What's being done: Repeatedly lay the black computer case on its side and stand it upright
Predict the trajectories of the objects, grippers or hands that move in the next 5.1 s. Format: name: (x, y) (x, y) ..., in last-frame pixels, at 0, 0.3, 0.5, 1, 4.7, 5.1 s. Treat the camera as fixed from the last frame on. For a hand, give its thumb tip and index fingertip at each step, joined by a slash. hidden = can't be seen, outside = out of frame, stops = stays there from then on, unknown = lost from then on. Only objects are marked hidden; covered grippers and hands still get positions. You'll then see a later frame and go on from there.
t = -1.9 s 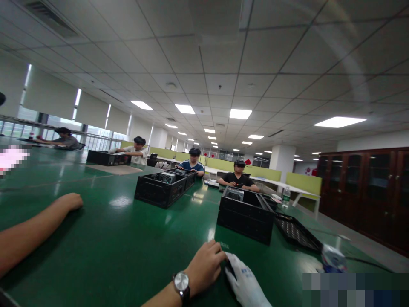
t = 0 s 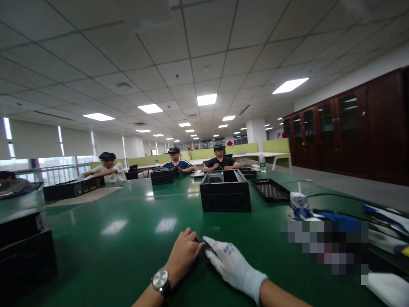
open black computer case: (225, 190) (225, 190) (227, 193) (225, 192) (215, 237) (207, 189)
left hand: (204, 244)/(200, 252) (212, 215)/(212, 215) (224, 188)/(222, 180) (226, 183)/(220, 188) (197, 272)/(220, 267) (217, 228)/(223, 222)
right hand: (210, 256)/(204, 240) (220, 250)/(213, 239) (213, 253)/(209, 249) (219, 242)/(216, 230) (216, 290)/(207, 283) (228, 226)/(222, 220)

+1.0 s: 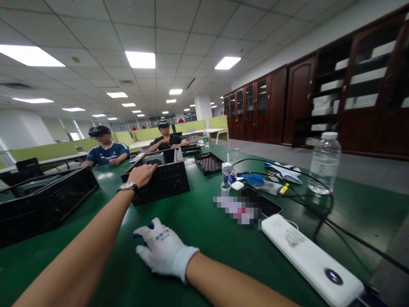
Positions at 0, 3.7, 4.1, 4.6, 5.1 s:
open black computer case: (158, 176) (98, 273) (121, 181) stops
left hand: (156, 167)/(151, 173) outside (140, 227)/(151, 215) (101, 275)/(123, 259) (115, 273)/(125, 272)
right hand: (135, 252)/(135, 233) outside (156, 218)/(150, 213) (148, 228)/(144, 223) (144, 232)/(144, 229)

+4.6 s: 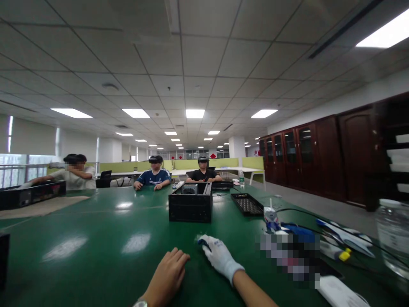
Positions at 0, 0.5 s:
left hand: (179, 269)/(190, 264) (185, 273)/(190, 277)

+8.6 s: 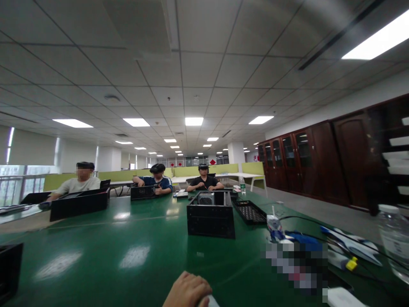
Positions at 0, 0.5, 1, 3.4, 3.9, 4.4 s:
left hand: (209, 299)/(212, 296) (203, 298)/(210, 296) (198, 293)/(208, 272) unknown

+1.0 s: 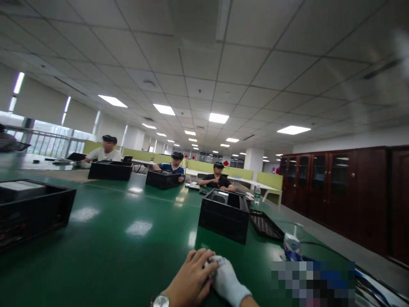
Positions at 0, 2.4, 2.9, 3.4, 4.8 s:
open black computer case: (224, 216) (224, 216) (224, 216) (224, 216) (239, 288)
right hand: (205, 262)/(205, 254) outside unknown

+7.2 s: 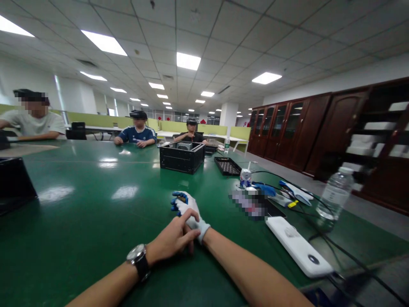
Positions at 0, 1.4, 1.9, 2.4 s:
left hand: (200, 229)/(199, 224) (178, 159)/(178, 145) (182, 153)/(180, 150) (181, 160)/(176, 156)

